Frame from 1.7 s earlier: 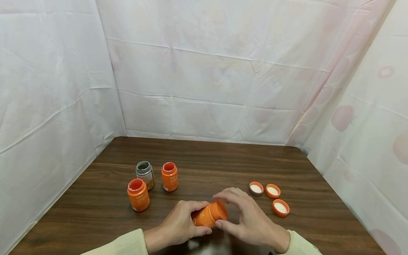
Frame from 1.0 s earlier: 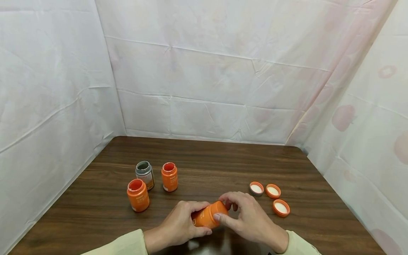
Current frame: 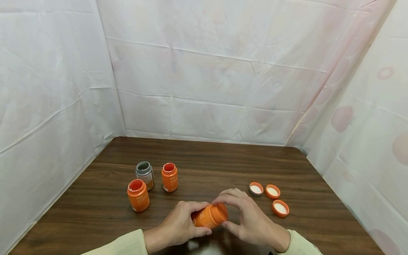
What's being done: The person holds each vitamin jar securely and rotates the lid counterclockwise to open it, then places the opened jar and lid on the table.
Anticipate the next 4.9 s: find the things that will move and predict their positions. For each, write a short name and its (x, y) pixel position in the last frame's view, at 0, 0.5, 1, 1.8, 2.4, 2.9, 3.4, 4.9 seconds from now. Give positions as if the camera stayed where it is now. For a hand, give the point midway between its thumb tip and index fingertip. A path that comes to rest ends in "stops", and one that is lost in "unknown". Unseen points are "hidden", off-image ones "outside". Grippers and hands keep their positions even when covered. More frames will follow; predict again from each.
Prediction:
right hand: (216, 217) (219, 218) (215, 209) (215, 212) stops

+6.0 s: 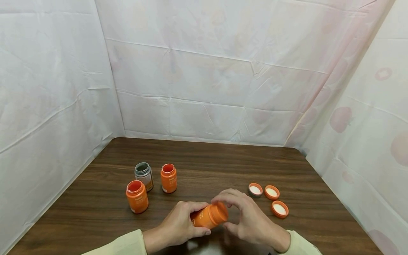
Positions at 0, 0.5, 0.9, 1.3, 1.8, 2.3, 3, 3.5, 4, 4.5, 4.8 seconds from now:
orange vitamin jar: (204, 217) (203, 217) (203, 217) (204, 218) (204, 218) (202, 216) (201, 213) (200, 213) (198, 211) (196, 209) (195, 208)
orange jar lid: (219, 212) (219, 211) (219, 210) (220, 211) (220, 212) (223, 211) (227, 210) (229, 210) (233, 207) (236, 208) (238, 209)
left hand: (212, 224) (212, 224) (211, 224) (212, 224) (212, 225) (209, 221) (206, 218) (206, 217) (203, 215) (200, 213) (199, 212)
right hand: (217, 216) (213, 210) (214, 209) (214, 212) (213, 217) (218, 217) (224, 216) (227, 215) (228, 212) (232, 212) (236, 213)

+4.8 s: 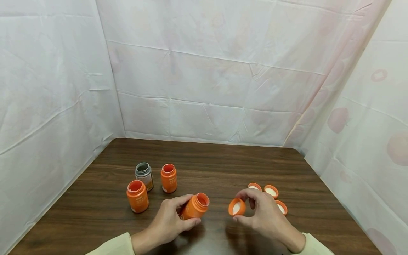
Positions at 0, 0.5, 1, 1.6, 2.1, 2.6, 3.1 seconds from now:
orange vitamin jar: (195, 207) (192, 205) (187, 203) (182, 201) (180, 200) (174, 196) hidden
orange jar lid: (237, 208) (243, 206) (250, 202) (257, 201) (258, 204) (258, 206) hidden
left hand: (199, 211) (195, 209) (190, 207) (185, 206) (181, 204) (175, 199) unknown
right hand: (235, 212) (243, 211) (250, 205) (256, 203) (258, 206) (260, 209) unknown

